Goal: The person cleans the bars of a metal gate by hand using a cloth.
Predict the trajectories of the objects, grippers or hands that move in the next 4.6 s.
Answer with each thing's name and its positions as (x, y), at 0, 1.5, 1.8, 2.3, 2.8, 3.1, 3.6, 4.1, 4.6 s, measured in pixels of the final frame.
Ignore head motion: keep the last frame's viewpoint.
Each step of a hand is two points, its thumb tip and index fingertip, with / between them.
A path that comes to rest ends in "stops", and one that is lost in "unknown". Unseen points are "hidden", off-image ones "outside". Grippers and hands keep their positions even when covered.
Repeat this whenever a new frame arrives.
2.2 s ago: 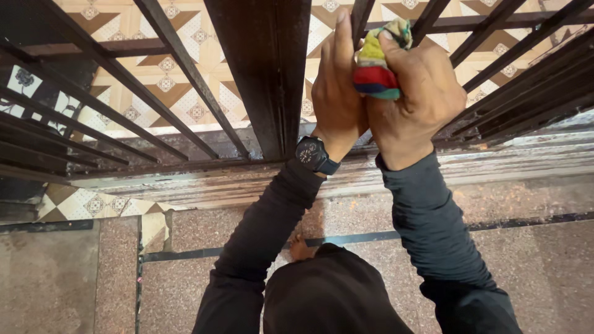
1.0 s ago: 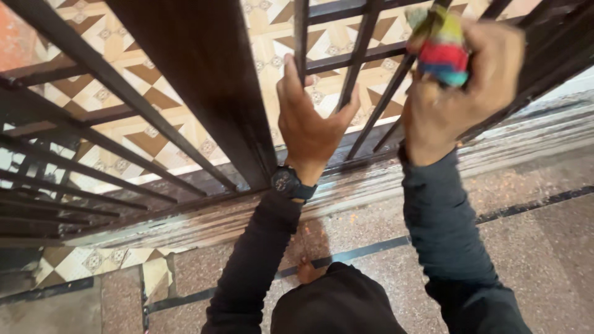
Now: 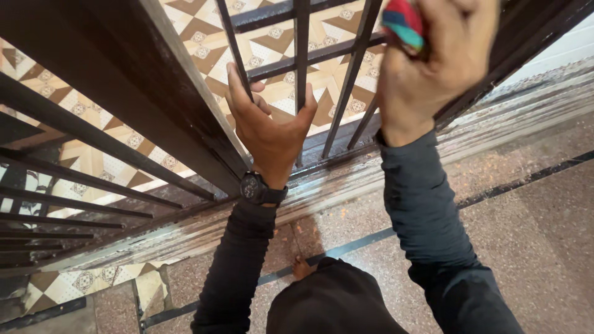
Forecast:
multicolored cloth: (403, 22) outside outside outside (542, 13) (568, 14) (501, 55) (479, 86) (456, 99)
left hand: (309, 89)/(231, 66) (301, 87)/(242, 85) (377, 67)/(366, 42) (376, 54)/(389, 21) (371, 56)/(387, 24) (371, 53)/(378, 24) (375, 57)/(382, 21) (376, 56)/(378, 25) (380, 50)/(388, 21)
right hand: (408, 3)/outside outside outside outside (543, 16)/outside outside (492, 43)/(493, 38) (473, 84)/(492, 49) (452, 101)/(441, 76)

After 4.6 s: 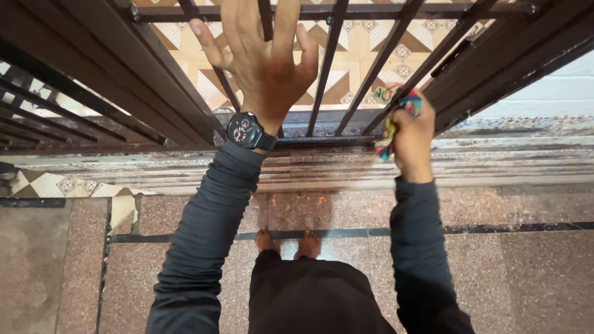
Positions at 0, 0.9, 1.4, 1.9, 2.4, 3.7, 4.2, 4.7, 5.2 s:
multicolored cloth: (399, 113) (384, 123) (384, 145) (361, 143) (343, 140) hidden (361, 142) (279, 152) (258, 153)
left hand: (296, 24)/outside (292, 28)/outside (290, 30)/outside (289, 25)/(282, 3) (275, 37)/outside (282, 37)/(286, 11) (281, 37)/(282, 10) (290, 35)/(291, 13) (243, 129)/(232, 108)
right hand: (394, 114)/(391, 84) (382, 130)/(380, 116) (378, 148)/(385, 134) (320, 141)/(319, 144) (348, 137)/(351, 141) (266, 162)/(267, 150) (343, 153)/(368, 139) (252, 177)/(270, 148) (247, 163)/(250, 149)

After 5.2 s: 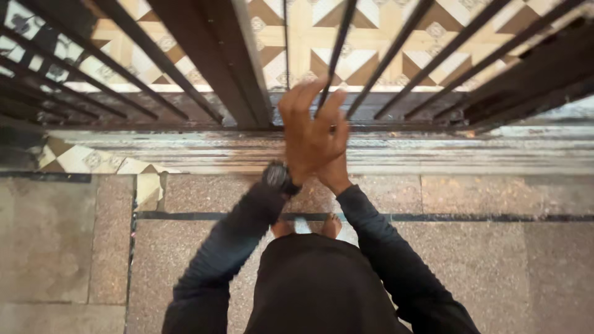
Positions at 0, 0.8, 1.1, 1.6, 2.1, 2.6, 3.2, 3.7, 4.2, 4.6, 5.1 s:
multicolored cloth: (315, 138) (280, 138) (278, 128) (270, 108) (274, 104) hidden hidden hidden hidden (349, 81) (370, 81)
left hand: (337, 113)/(340, 91) (277, 144)/(277, 139) (267, 126)/(264, 115) (242, 105)/(242, 100) (247, 107)/(246, 102) (297, 83)/(286, 38) outside outside outside outside outside
right hand: (309, 148)/(313, 133) (286, 147)/(286, 134) (276, 139)/(277, 126) (261, 137)/(266, 108) (270, 134)/(269, 111) (284, 125)/(291, 114) (302, 97)/(302, 92) (309, 102)/(302, 96) (309, 121)/(308, 116) (352, 65)/(356, 36) (365, 73)/(376, 46)

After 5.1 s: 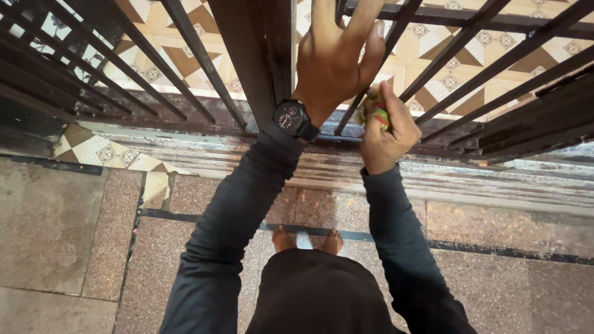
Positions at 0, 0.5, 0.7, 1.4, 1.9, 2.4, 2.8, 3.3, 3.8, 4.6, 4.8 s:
multicolored cloth: (375, 109) (410, 109) (411, 115) (429, 108) (448, 115) (469, 88) (515, 58) (483, 96) (452, 129) (572, 83) (575, 80)
left hand: (373, 28)/outside (376, 21)/outside (376, 25)/outside (374, 22)/outside (372, 23)/outside (438, 60)/(464, 28) (454, 39)/(479, 2) (454, 26)/(493, 1) (456, 30)/outside (456, 34)/outside (447, 36)/outside
right hand: (371, 102)/(383, 78) (406, 92)/(418, 102) (404, 101)/(413, 113) (421, 107)/(420, 111) (447, 103)/(451, 110) (476, 90)/(487, 73) (524, 53)/(520, 51) (478, 96)/(489, 77) (448, 119)/(452, 107) (554, 70)/(577, 66) (553, 67)/(575, 80)

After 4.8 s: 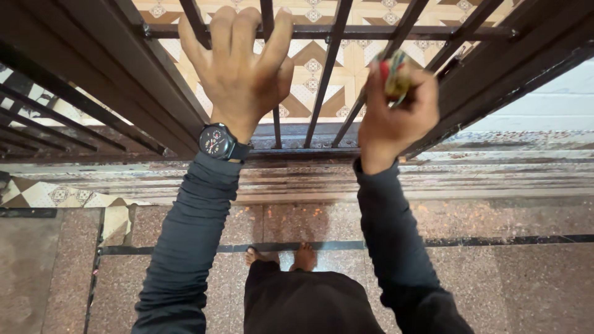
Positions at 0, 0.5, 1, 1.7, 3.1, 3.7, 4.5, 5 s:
multicolored cloth: (394, 78) (476, 77) (427, 87) (479, 52) (465, 103) (458, 105) (340, 162) (223, 166)
left hand: (274, 53)/(281, 18) (263, 51)/(279, 16) (263, 51)/(280, 17) (268, 54)/(283, 19) (267, 50)/(288, 16) (267, 48)/(287, 14) (276, 50)/(287, 17) (267, 105)/(265, 78)
right hand: (377, 69)/(393, 78) (474, 62)/(492, 64) (418, 73)/(438, 70) (486, 53)/(495, 20) (464, 100)/(468, 91) (467, 107)/(478, 81) (340, 161)/(342, 156) (222, 177)/(226, 167)

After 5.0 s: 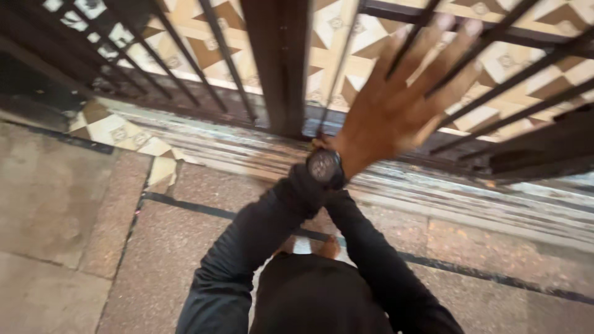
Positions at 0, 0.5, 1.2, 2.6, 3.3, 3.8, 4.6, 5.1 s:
multicolored cloth: (320, 142) (277, 127) (264, 94) (254, 111) (264, 114) (243, 107) (196, 112) (223, 129)
left hand: (434, 97)/(462, 70) (286, 122)/(282, 94) (266, 100)/(260, 87) (267, 131)/(260, 106) (265, 133)/(263, 109) (245, 113)/(238, 102) (205, 112)/(198, 101) (217, 126)/(217, 127)
right hand: (317, 153)/(322, 144) (285, 141)/(291, 115) (332, 71)/(327, 87) (280, 118)/(317, 102) (294, 84)/(343, 71) (302, 84)/(353, 74) (309, 81)/(357, 73) (234, 111)/(262, 86)

